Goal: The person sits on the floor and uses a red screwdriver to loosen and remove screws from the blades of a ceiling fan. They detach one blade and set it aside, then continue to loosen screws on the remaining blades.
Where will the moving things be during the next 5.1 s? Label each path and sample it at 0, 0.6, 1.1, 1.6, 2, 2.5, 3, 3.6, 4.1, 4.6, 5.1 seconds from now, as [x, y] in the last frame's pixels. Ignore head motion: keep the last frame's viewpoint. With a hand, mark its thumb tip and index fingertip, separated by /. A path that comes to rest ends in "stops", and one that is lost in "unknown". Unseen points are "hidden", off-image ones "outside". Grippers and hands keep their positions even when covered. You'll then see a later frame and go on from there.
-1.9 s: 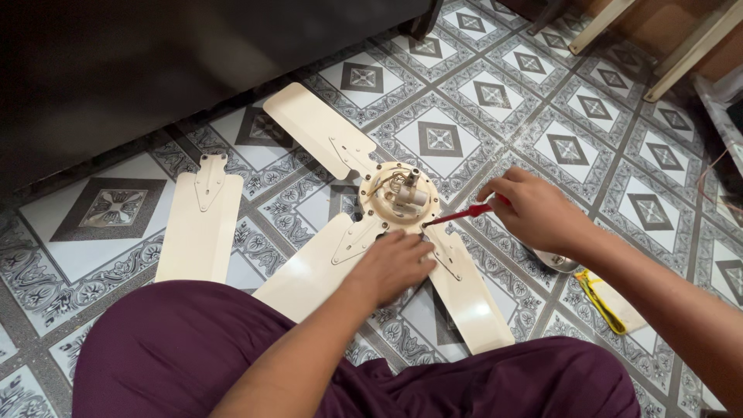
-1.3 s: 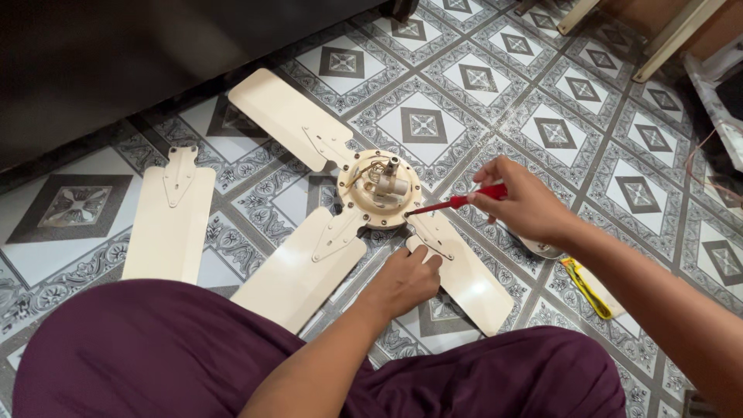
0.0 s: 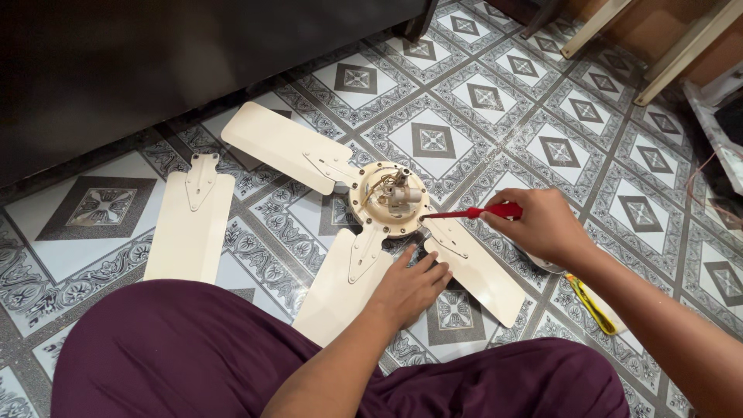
left hand: [425, 291]/[447, 270] [416, 275]/[425, 234] [358, 304]/[371, 241] [351, 302]/[372, 240] [350, 299]/[369, 238] [349, 303]/[370, 240] stops
right hand: [484, 221]/[492, 211] [479, 218]/[486, 208] [499, 207]/[466, 197] [483, 207]/[473, 202] [477, 228]/[494, 219] [478, 227]/[477, 216] [482, 212]/[483, 204] [475, 212]/[476, 205] [485, 183]/[499, 189] [478, 214]/[477, 203] [486, 204]/[490, 205]

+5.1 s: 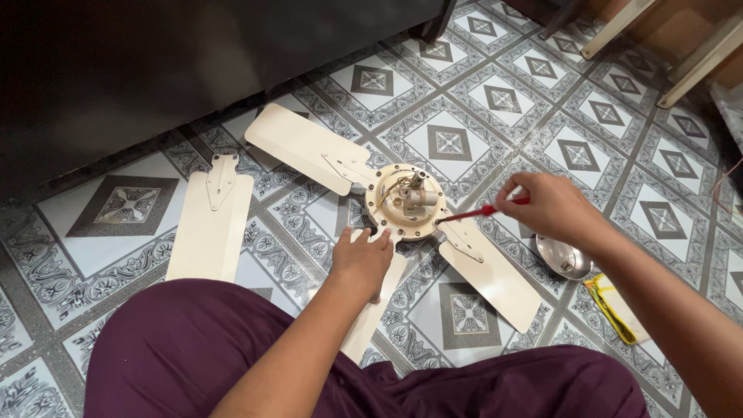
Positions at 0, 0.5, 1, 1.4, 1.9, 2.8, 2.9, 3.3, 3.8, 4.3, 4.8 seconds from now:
red screwdriver: [486, 210] [491, 218] [491, 218] [485, 218] [485, 216] [490, 228] [490, 225] [489, 225] [484, 220] [481, 226] [492, 232]
right hand: [506, 208]/[509, 210] [517, 206]/[519, 212] [518, 209]/[522, 215] [507, 209]/[505, 209] [506, 209]/[513, 213] [506, 232]/[506, 226] [512, 228]/[497, 213] [494, 230]/[498, 222] [487, 227]/[490, 220] [495, 221]/[480, 217] [500, 232]/[494, 222]

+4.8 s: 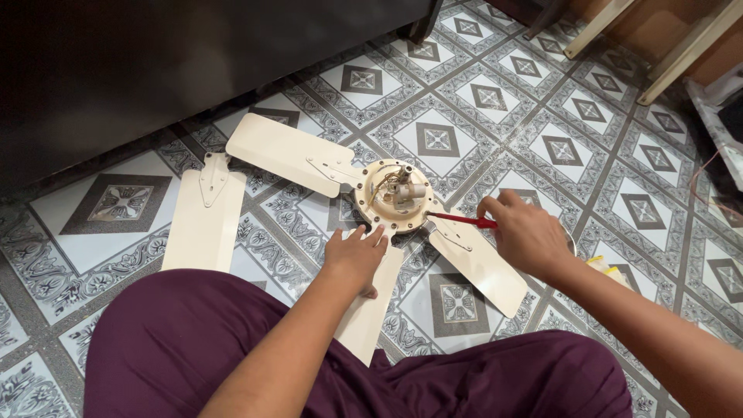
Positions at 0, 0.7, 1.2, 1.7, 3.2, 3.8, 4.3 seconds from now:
red screwdriver: [481, 222] [475, 212] [475, 202] [467, 208] [497, 217] [494, 242] [470, 256]
left hand: [371, 302]/[385, 236] [370, 301]/[387, 236] [372, 300]/[388, 236] [372, 299]/[387, 235] [369, 300]/[386, 236] [375, 295]/[389, 235] [396, 288]/[405, 245]
right hand: [487, 221]/[482, 212] [481, 215]/[488, 216] [477, 200]/[495, 184] [462, 209]/[473, 197] [508, 222]/[500, 217] [496, 252]/[502, 235] [474, 268]/[478, 256]

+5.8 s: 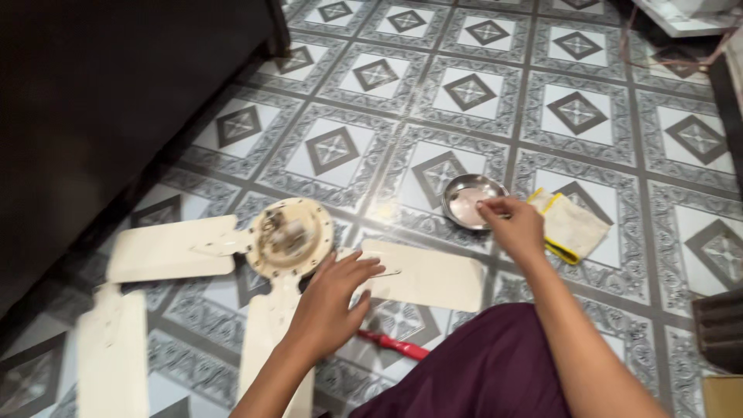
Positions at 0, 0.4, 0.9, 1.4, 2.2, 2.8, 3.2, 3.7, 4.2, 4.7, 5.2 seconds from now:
red screwdriver: [385, 341] [385, 341] [385, 341] [385, 341] [384, 328] [381, 291] [407, 265] [446, 232] [442, 231] [423, 229] [393, 301]
cream fan blade: [412, 276] [412, 276] [412, 276] [412, 276] [412, 276] [412, 276] [412, 276] [412, 276] [425, 270] [429, 266] [420, 243]
left hand: [366, 294]/[380, 269] [436, 239]/[446, 203] [441, 243]/[445, 206] [374, 313]/[370, 304] [366, 330]/[369, 322] [339, 304]/[357, 294] [266, 303]/[272, 298] [284, 316]/[263, 290] [364, 274]/[367, 247] [380, 274]/[378, 238] [360, 219]/[350, 202]
right hand: [480, 206]/[486, 203] [475, 206]/[481, 205] [472, 195]/[476, 189] [450, 225]/[442, 214] [432, 270]/[420, 256] [414, 280]/[410, 279] [440, 250]/[440, 270] [437, 255]/[454, 259] [453, 242]/[464, 235] [436, 234]/[441, 232] [444, 207]/[447, 218]

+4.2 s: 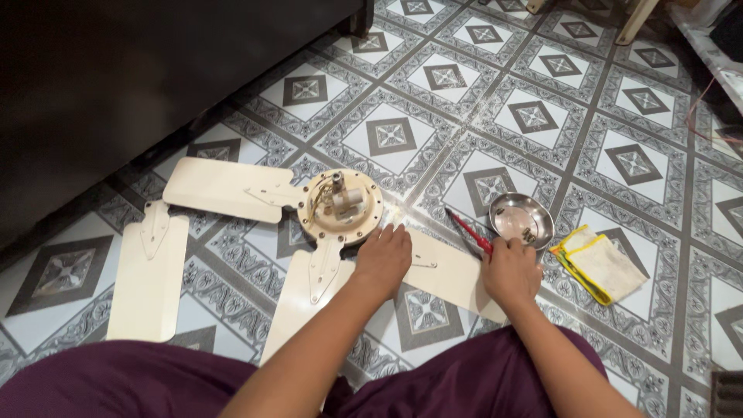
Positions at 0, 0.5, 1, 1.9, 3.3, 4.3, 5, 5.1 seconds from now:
red screwdriver: [478, 239] [464, 232] [431, 288] [431, 288] hidden [447, 273] [437, 218] [426, 207]
cream fan blade: [450, 273] [458, 268] [465, 242] [139, 262] [133, 280] stops
left hand: [392, 261]/[400, 237] [409, 264]/[415, 230] [414, 204]/[407, 187] [107, 231]/[107, 214] [222, 212]/[231, 188] [304, 255]/[297, 254] [293, 258]/[273, 206] [292, 264]/[265, 211]
right hand: [483, 253]/[495, 249] [472, 240]/[475, 240] [495, 213]/[491, 226] [195, 236]/[194, 225] [267, 228]/[259, 220] [459, 287]/[467, 278] [449, 205]/[462, 198] [442, 194]/[457, 189]

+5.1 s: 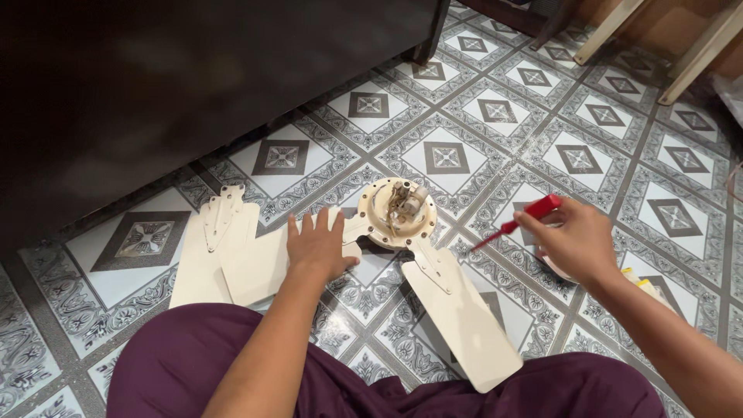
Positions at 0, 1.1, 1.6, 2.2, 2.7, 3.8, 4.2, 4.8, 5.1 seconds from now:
red screwdriver: [510, 226] [460, 202] [457, 202] [458, 208] [455, 215] [450, 225] [456, 224] [454, 226] [445, 213]
left hand: [359, 262]/[340, 209] [348, 267]/[360, 227] [348, 268]/[360, 226] [346, 266]/[362, 227] [350, 262]/[365, 228] [345, 263]/[366, 228] stops
right hand: [521, 217]/[530, 215] [482, 182]/[489, 194] [477, 182]/[484, 192] [485, 208]/[473, 198] [472, 216]/[468, 209] [461, 234]/[454, 222] [466, 228]/[468, 220] [478, 229]/[481, 218] [469, 215]/[466, 199]

